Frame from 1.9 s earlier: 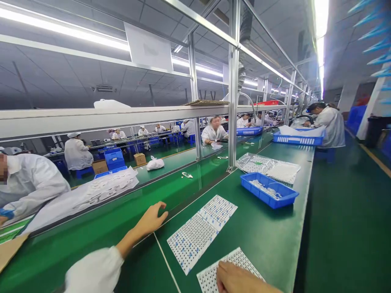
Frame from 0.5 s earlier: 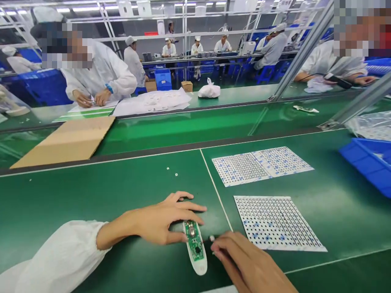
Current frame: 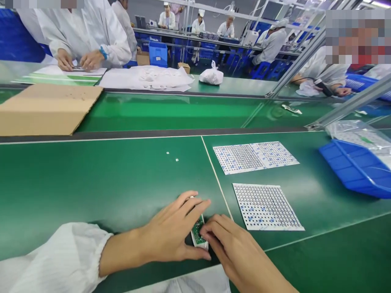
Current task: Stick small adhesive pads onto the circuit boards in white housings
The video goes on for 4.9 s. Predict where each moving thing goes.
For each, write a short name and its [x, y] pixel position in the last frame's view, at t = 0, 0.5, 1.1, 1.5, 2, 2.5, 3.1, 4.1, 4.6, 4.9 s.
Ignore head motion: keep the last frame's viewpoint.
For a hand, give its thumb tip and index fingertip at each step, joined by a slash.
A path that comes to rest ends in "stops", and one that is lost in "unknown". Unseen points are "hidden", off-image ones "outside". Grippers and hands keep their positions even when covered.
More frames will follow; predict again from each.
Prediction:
white housing with green circuit board: [198, 228] [197, 230] [195, 228] [194, 228] [193, 227] [181, 227] [179, 225] [179, 224] [62, 127] hidden
left hand: [209, 263]/[212, 203] [214, 265]/[213, 203] [206, 254]/[208, 203] [209, 255]/[210, 202] [212, 260]/[208, 199] [195, 257]/[189, 198] [196, 253]/[189, 197] [195, 249]/[189, 198] [88, 131]/[70, 117] unknown
right hand: [214, 234]/[205, 242] [212, 226]/[208, 235] [212, 232]/[209, 248] [209, 231]/[208, 246] [209, 221]/[211, 232] [206, 219]/[198, 216] [200, 240]/[198, 244] [202, 240]/[185, 223] unknown

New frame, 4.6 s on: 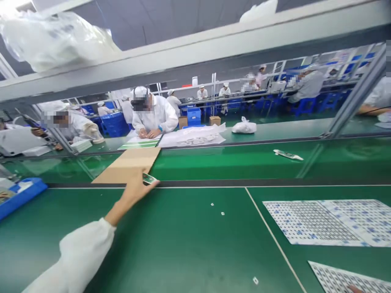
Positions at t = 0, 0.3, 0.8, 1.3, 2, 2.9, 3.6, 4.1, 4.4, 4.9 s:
white housing with green circuit board: [148, 179] hidden hidden hidden hidden [141, 171] [141, 171] [141, 171] hidden hidden
white housing with green circuit board: [288, 155] [288, 155] [288, 155] [278, 188] [253, 276] outside stops
white sheet of small adhesive pads: [348, 281] [348, 281] [348, 281] [348, 281] outside outside stops

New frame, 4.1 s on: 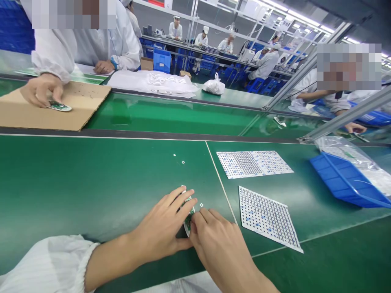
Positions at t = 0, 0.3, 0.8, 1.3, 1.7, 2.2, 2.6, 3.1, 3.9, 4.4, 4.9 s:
left hand: [195, 237]/[198, 203] [196, 239]/[198, 204] [201, 247]/[197, 203] [201, 242]/[196, 203] [203, 246]/[197, 203] [202, 248]/[197, 202] [203, 247]/[197, 202] [204, 247]/[197, 202] [204, 247]/[197, 201] [204, 246]/[198, 202] [201, 249]/[193, 213]
right hand: [203, 226]/[196, 231] [203, 225]/[198, 232] [199, 220]/[200, 224] [202, 223]/[201, 233] [205, 224]/[203, 234] [209, 221]/[199, 227] [204, 222]/[200, 227] [202, 221]/[202, 230] [202, 223]/[202, 230] [205, 225]/[203, 229] [199, 216]/[206, 227]

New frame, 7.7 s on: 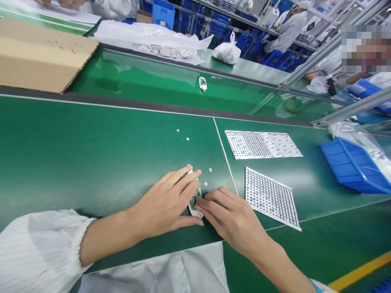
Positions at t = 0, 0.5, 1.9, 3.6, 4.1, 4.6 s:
white housing with green circuit board: [203, 83] [203, 83] [203, 83] [136, 52] [202, 176] hidden
left hand: [207, 226]/[200, 188] [206, 225]/[199, 190] [202, 227]/[197, 187] [150, 54]/[138, 63] [162, 156]/[177, 132] unknown
right hand: [202, 206]/[198, 207] [204, 203]/[195, 205] [207, 212]/[196, 204] [272, 198]/[261, 186] [260, 189]/[251, 182] [262, 187]/[257, 190]

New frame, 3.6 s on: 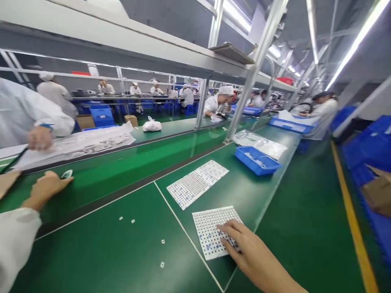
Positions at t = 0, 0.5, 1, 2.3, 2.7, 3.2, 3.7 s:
white housing with green circuit board: [67, 175] [126, 287] hidden outside outside outside outside
left hand: [82, 169]/[75, 174] [107, 269]/[119, 227] unknown
right hand: [223, 235]/[214, 226] [213, 232]/[205, 228] [212, 229]/[212, 235] outside outside outside outside

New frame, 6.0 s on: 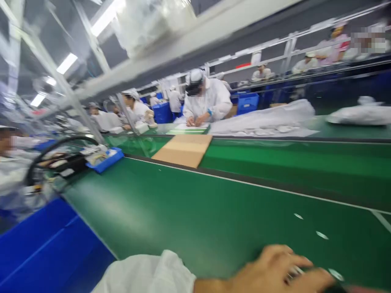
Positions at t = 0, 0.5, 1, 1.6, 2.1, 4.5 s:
white housing with green circuit board: hidden outside outside outside [311, 292] [183, 148]

